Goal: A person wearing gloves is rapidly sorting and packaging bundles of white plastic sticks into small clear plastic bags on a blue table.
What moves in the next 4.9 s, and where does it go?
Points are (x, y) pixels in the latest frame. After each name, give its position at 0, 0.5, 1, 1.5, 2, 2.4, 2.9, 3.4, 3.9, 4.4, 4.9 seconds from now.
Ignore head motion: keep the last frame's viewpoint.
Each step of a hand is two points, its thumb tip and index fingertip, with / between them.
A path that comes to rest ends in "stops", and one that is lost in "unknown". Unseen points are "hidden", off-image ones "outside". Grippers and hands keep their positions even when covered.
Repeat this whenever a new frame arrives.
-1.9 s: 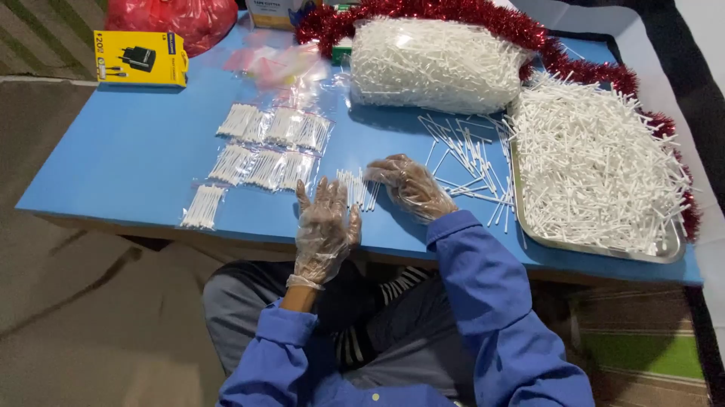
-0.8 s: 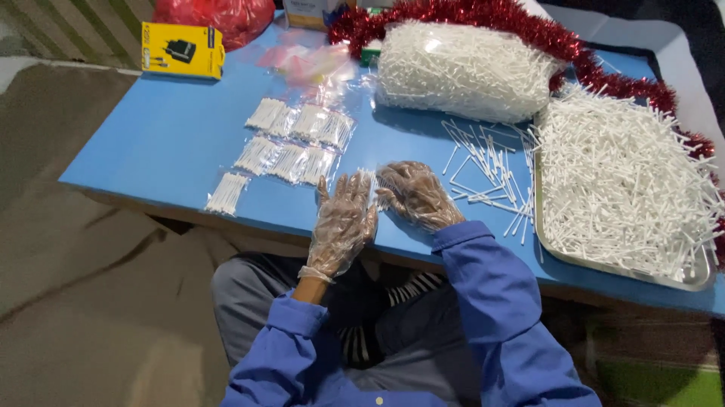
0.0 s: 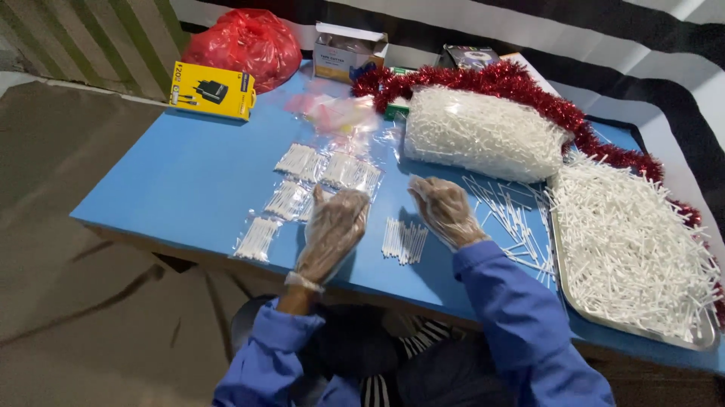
small clear zip bag: (389, 138) (389, 137) (389, 139) (396, 147) (424, 181) (455, 176) (460, 184) (460, 182) (449, 175) (451, 180) (451, 185)
left hand: (364, 204)/(366, 206) (360, 181)/(362, 168) (360, 181)/(364, 168) (364, 165)/(351, 143) (423, 173)/(417, 160) (439, 184)/(441, 178) (444, 189)/(439, 188) (452, 192)/(442, 192) (456, 190)/(457, 191) (451, 185)/(449, 183) (449, 186)/(447, 187)
right hand: (412, 189)/(416, 191) (384, 156)/(380, 152) (392, 160)/(389, 160) (403, 160)/(399, 159) (433, 204)/(429, 197) (470, 181)/(473, 177) (472, 173)/(471, 179) (445, 188)/(452, 185) (459, 186)/(451, 185) (451, 186)/(447, 188) (449, 187)/(446, 187)

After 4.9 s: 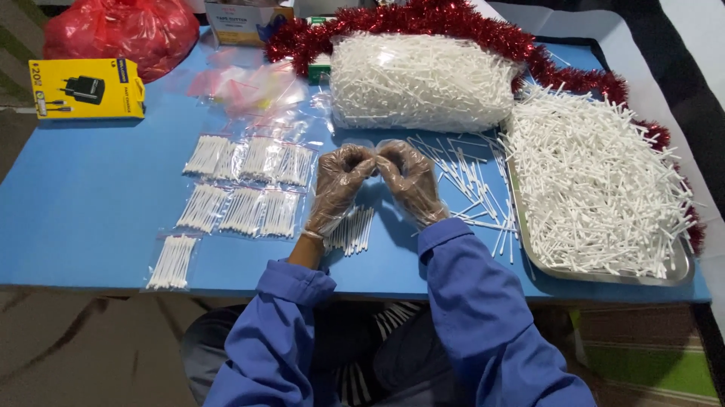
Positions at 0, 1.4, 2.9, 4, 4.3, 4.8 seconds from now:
small clear zip bag: (375, 158) (374, 161) (358, 183) (321, 219) (314, 231) (320, 231)
left hand: (377, 158)/(376, 160) (375, 156)/(363, 150) (352, 198)/(368, 191) (306, 215)/(299, 224) (301, 233)/(292, 234) (309, 233)/(295, 240)
right hand: (379, 158)/(377, 158) (384, 161)/(376, 161) (366, 204)/(375, 201) (387, 226)/(373, 217) (370, 226)/(347, 233) (371, 239)/(371, 241)

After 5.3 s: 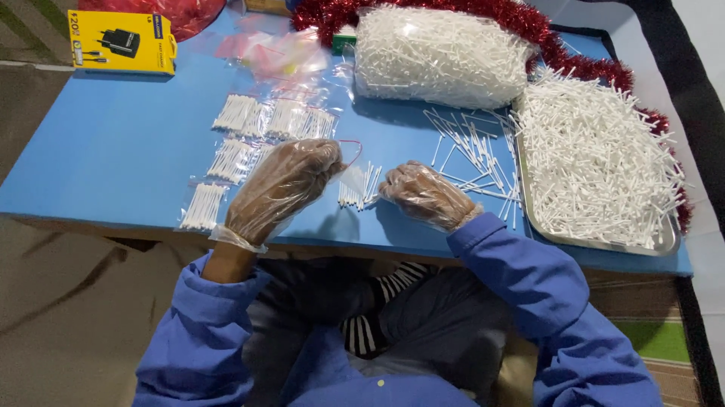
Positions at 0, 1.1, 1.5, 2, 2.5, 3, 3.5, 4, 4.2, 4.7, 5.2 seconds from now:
small clear zip bag: (352, 167) (371, 168) (384, 173) (381, 163) (372, 165) (358, 164) (337, 165) (345, 165) (350, 168) (360, 169) (365, 167)
left hand: (339, 166)/(326, 175) (360, 176)/(370, 160) (387, 179)/(376, 182) (381, 172)/(376, 154) (375, 173)/(373, 156) (352, 152)/(339, 165) (341, 160)/(312, 165) (350, 154)/(321, 169) (356, 157)/(322, 173) (359, 157)/(337, 165) (362, 167)/(353, 153)
right hand: (392, 189)/(395, 196) (398, 149)/(406, 155) (382, 147)/(391, 148) (381, 163)/(392, 154) (395, 165)/(413, 172) (390, 143)/(391, 139) (387, 178)/(372, 172) (399, 180)/(396, 176) (415, 173)/(407, 166) (410, 151)/(399, 150) (399, 137)/(406, 148)

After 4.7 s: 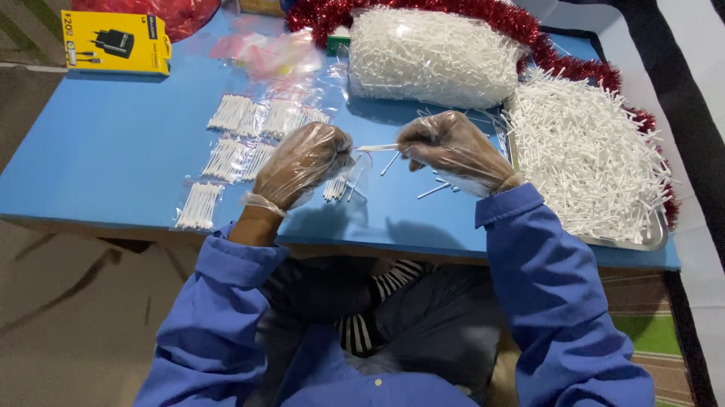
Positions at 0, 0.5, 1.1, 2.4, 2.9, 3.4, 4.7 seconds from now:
small clear zip bag: (356, 168) (361, 166) (359, 168) (358, 161) (362, 157) (361, 154) (312, 154)
left hand: (355, 157)/(333, 164) (357, 166)/(349, 152) (354, 166)/(349, 151) (355, 151)/(343, 160) (358, 153)/(356, 141) (364, 129)/(361, 130) (306, 155)/(299, 136)
right hand: (405, 150)/(394, 149) (394, 136)/(401, 148) (392, 142)/(387, 135) (364, 141)/(375, 147) (377, 155)/(377, 154) (374, 155)/(373, 145) (351, 177)/(346, 177)

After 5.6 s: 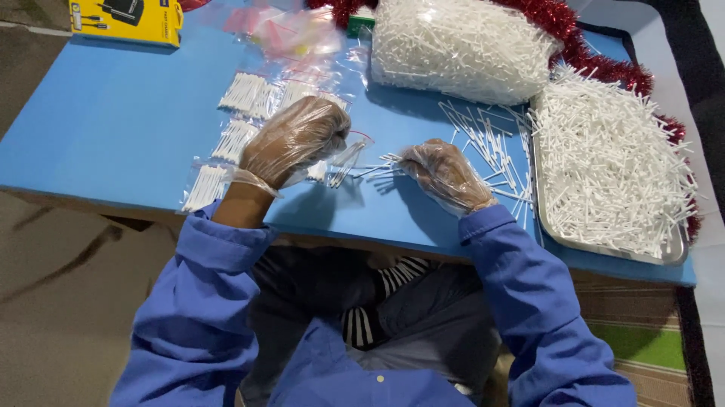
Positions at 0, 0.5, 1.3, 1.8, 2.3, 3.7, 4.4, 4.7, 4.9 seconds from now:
small clear zip bag: (350, 151) (357, 155) (373, 151) (365, 143) (350, 139) (369, 145) (368, 148) (365, 144) (348, 134)
small bundle of white sticks: (383, 168) (379, 139) (380, 143) (365, 145) (350, 141) (368, 147) (368, 151) (365, 147) (349, 136)
left hand: (335, 145)/(341, 132) (357, 145)/(357, 132) (369, 147)/(362, 136) (357, 138)/(361, 123) (351, 127)/(335, 132) (363, 147)/(345, 132) (362, 146)/(352, 143) (357, 139)/(364, 126) (352, 124)/(340, 129)
right hand: (406, 167)/(400, 167) (395, 143)/(396, 152) (384, 132)/(396, 128) (383, 118)/(376, 117) (402, 127)/(402, 131) (415, 129)/(414, 140) (382, 128)/(387, 127) (370, 113)/(366, 98) (399, 97)/(404, 94)

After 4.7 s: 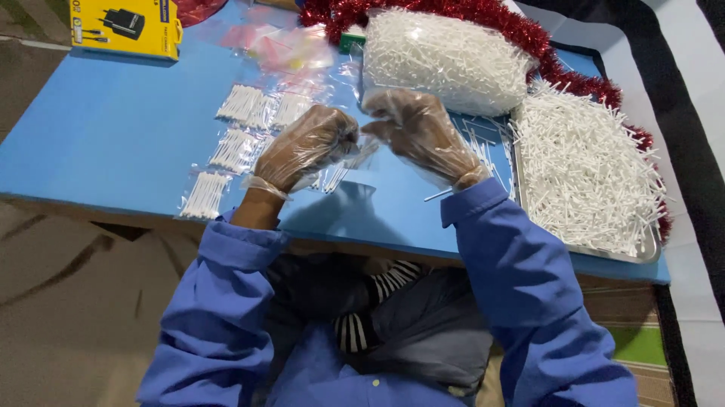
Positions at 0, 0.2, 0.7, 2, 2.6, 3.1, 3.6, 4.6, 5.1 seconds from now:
small clear zip bag: (360, 153) (344, 143) (307, 132) (382, 150) (403, 158) (405, 146) (406, 142) (408, 136) (406, 142)
small bundle of white sticks: (360, 155) (344, 145) (307, 135) (382, 151) (402, 159) (405, 146) (406, 142) (408, 136) (406, 142)
left hand: (352, 148)/(359, 136) (348, 134)/(336, 139) (309, 131)/(292, 135) (375, 142)/(369, 142) (394, 156)/(397, 143) (392, 149)/(392, 151) (407, 143)/(407, 123) (403, 145)/(396, 141) (401, 149)/(391, 146)
right hand: (365, 124)/(360, 110) (391, 109)/(397, 106) (346, 173)/(341, 174) (413, 136)/(418, 148) (406, 142)/(420, 132) (406, 154)/(411, 130) (412, 149)/(406, 146) (408, 141)/(447, 100) (410, 145)/(410, 139)

